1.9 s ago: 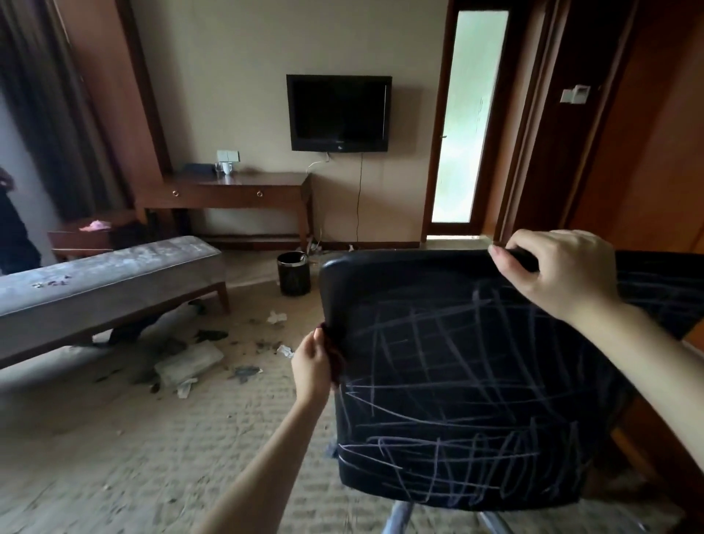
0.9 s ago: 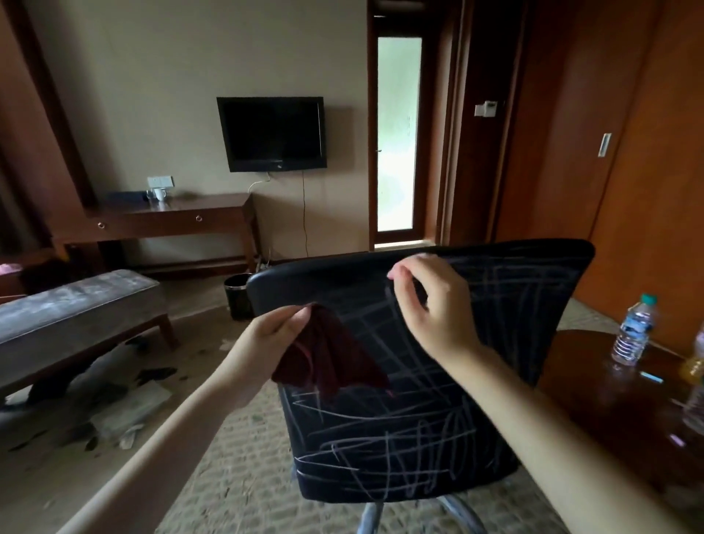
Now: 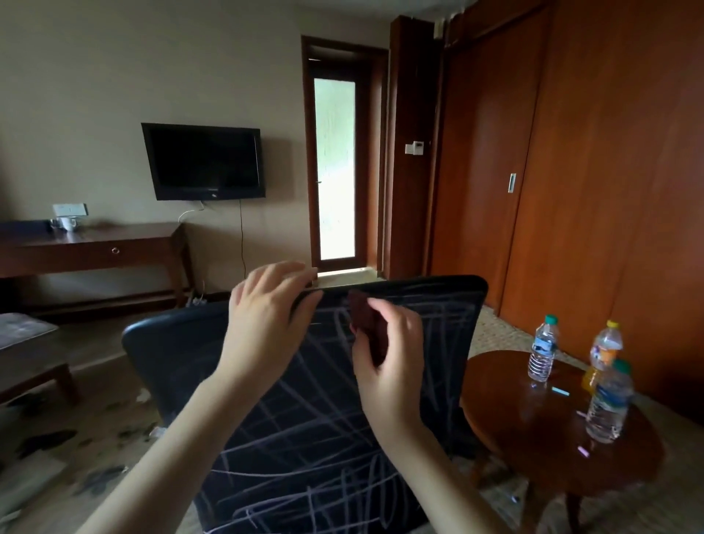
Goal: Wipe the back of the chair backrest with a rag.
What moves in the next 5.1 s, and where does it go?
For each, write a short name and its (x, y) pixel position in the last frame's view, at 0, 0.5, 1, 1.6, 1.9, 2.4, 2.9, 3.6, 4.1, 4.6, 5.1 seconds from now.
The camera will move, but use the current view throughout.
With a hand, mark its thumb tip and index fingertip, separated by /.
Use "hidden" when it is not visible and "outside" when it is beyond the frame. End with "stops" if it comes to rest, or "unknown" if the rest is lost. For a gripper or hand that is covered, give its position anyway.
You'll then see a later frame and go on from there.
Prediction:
black office chair: (319, 413) (312, 402) (315, 409) (307, 397) (305, 398) (296, 398) (297, 407) (285, 414) (284, 417) (282, 414) (278, 415)
dark red rag: (367, 323) (339, 299) (497, 298) (433, 303) (476, 301) (423, 318) (431, 308) (409, 321) (431, 378) (395, 349) (393, 325)
left hand: (317, 293)/(318, 278) (305, 296)/(305, 287) (302, 297)/(303, 287) (288, 298)/(293, 287) (290, 298)/(293, 288) (270, 298)/(274, 288) (314, 281)/(306, 281) (319, 281)/(313, 290) stops
right hand: (359, 329)/(365, 300) (343, 307)/(334, 294) (495, 306)/(494, 288) (441, 306)/(433, 302) (489, 311)/(476, 300) (436, 315)/(428, 318) (448, 308)/(430, 303) (423, 317)/(410, 316) (439, 402)/(434, 407) (404, 349)/(395, 350) (394, 331)/(386, 324)

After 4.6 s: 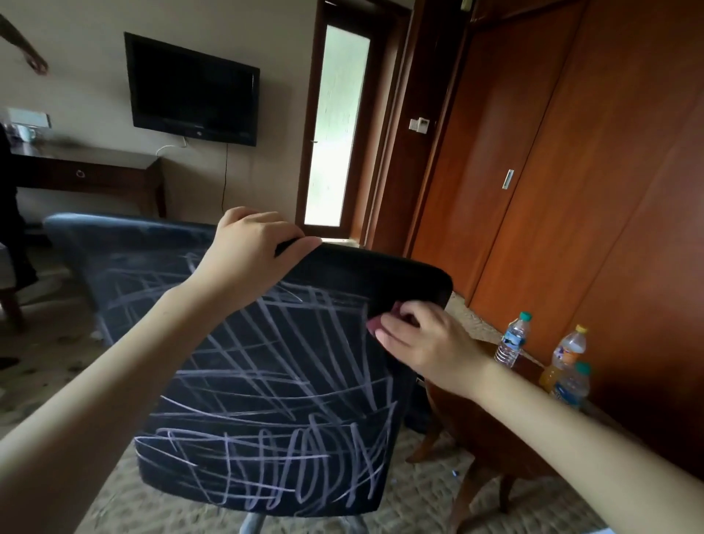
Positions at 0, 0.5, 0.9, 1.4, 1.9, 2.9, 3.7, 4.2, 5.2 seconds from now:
black office chair: (264, 372) (263, 373) (262, 366) (260, 367) (261, 365) (260, 369) (255, 371) (253, 371) (249, 372)
dark red rag: (387, 320) (393, 295) (390, 366) (366, 274) (361, 316) (317, 265) (308, 268) (315, 343) (291, 320)
left hand: (318, 234)/(305, 244) (325, 234)/(307, 249) (325, 232)/(311, 244) (322, 232)/(309, 243) (322, 230)/(309, 241) (315, 230)/(307, 242) (265, 229)/(269, 222) (258, 229)/(268, 223) (259, 227)/(268, 222)
right hand: (397, 323)/(387, 322) (393, 301)/(385, 293) (403, 377)/(392, 375) (368, 281)/(359, 276) (370, 327)/(358, 328) (320, 272)/(318, 257) (314, 271)/(299, 260) (323, 340)/(323, 343) (303, 312)/(294, 310)

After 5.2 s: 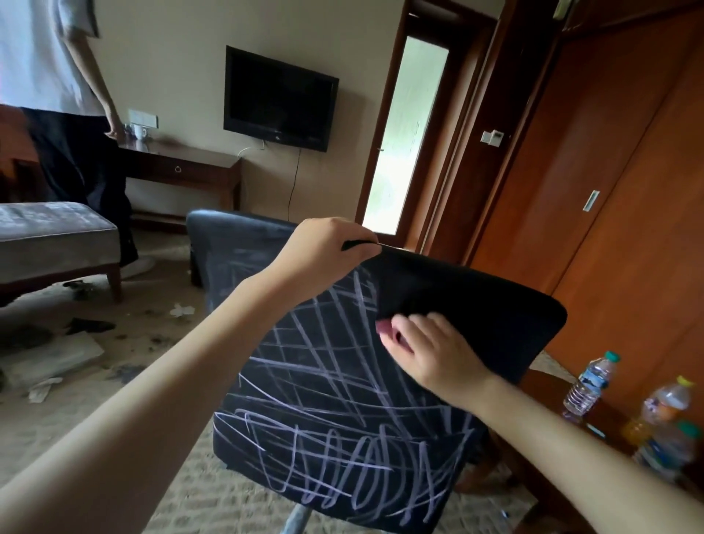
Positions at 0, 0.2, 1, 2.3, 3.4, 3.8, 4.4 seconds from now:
dark red rag: (388, 329) (395, 380) (383, 252) (370, 251) (349, 248) (348, 262) (340, 266)
left hand: (378, 238)/(382, 233) (380, 236)/(384, 230) (336, 221)/(334, 230) (331, 228)/(340, 229) (285, 224)/(289, 213) (283, 221)/(289, 211) (291, 227)/(294, 220)
right hand: (403, 324)/(390, 320) (408, 373)/(396, 377) (392, 254)/(380, 240) (379, 249)/(368, 243) (365, 249)/(350, 233) (359, 265)/(347, 258) (354, 264)/(338, 248)

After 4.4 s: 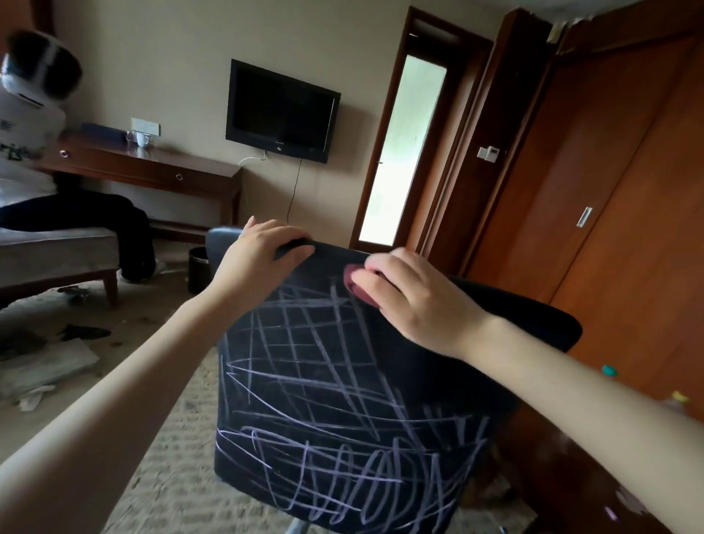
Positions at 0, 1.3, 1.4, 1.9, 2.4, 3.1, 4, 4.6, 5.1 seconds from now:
dark red rag: (357, 281) (326, 272) (336, 284) (395, 369) (319, 284) (338, 394) (324, 390) (299, 361) (253, 324)
left hand: (308, 241)/(311, 235) (309, 243)/(305, 229) (308, 244)/(304, 230) (300, 246)/(295, 222) (273, 245)/(268, 226) (250, 317)/(265, 308) (283, 366)/(297, 372) (291, 350)/(274, 364) (259, 313)/(264, 304)
right hand: (371, 279)/(356, 264) (336, 261)/(331, 268) (344, 278)/(338, 284) (402, 366)/(403, 371) (326, 278)/(323, 286) (323, 395)/(326, 375) (309, 326)/(330, 359) (302, 328)/(287, 324) (246, 339)/(255, 311)

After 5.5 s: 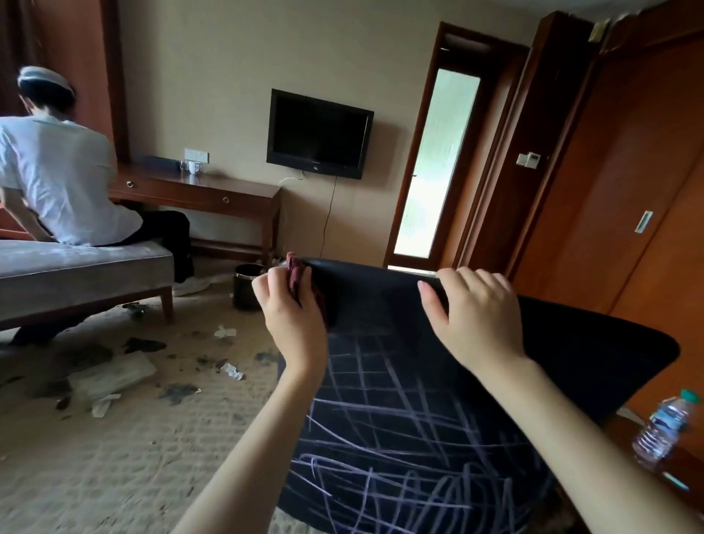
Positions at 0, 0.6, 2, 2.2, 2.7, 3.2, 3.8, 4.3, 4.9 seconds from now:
black office chair: (440, 407) (445, 403) (456, 405) (455, 405) (459, 410) (460, 404) (461, 414) (465, 412) (462, 405)
dark red rag: (298, 281) (408, 348) (321, 321) (368, 336) (332, 366) (350, 333) (420, 320) (392, 308) (309, 310)
left hand: (305, 274)/(300, 280) (422, 346)/(421, 343) (321, 315)/(318, 309) (370, 334)/(371, 322) (310, 334)/(308, 329) (354, 328)/(363, 326) (434, 317)/(437, 310) (392, 318)/(402, 292) (293, 306)/(286, 284)
right hand: (427, 278)/(443, 288) (428, 276)/(446, 288) (432, 272)/(451, 288) (433, 273)/(450, 288) (439, 275)/(457, 291) (439, 273)/(455, 287) (476, 277)/(471, 291) (458, 278)/(457, 288) (419, 272)/(427, 283)

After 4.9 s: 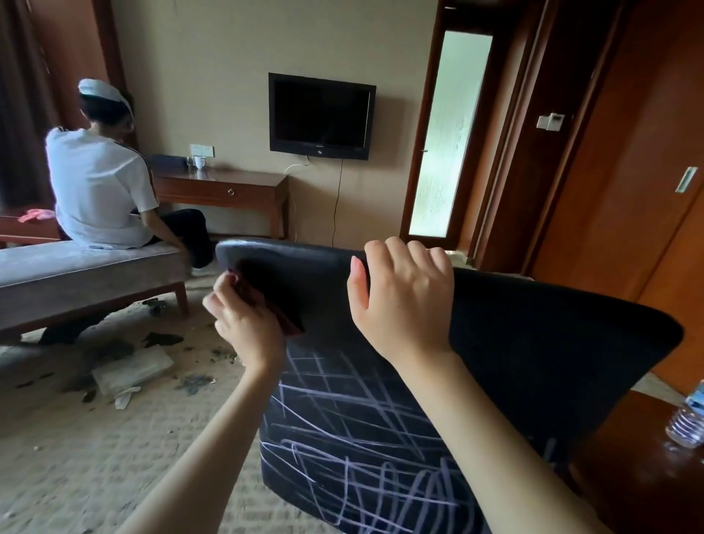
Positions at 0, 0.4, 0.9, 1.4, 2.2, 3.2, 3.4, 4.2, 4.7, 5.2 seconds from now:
black office chair: (418, 402) (405, 394) (394, 401) (387, 396) (395, 394) (406, 406) (409, 400) (420, 409) stops
dark red rag: (262, 301) (265, 352) (269, 313) (251, 349) (286, 334) (250, 357) (279, 349) (413, 401) (303, 376) (499, 419)
left hand: (244, 297)/(234, 273) (240, 339)/(245, 317) (257, 330)/(260, 297) (249, 360)/(251, 342) (280, 350)/(283, 330) (258, 359)/(253, 352) (286, 356)/(283, 346) (414, 410)/(411, 377) (308, 396)/(300, 371) (495, 420)/(498, 393)
right hand: (362, 251)/(378, 263) (347, 251)/(367, 258) (358, 250)/(380, 258) (349, 251)/(371, 257) (355, 252)/(377, 259) (418, 269)/(452, 272) (419, 269)/(454, 272) (444, 277)/(476, 279) (440, 275)/(469, 277) (429, 273)/(461, 280)

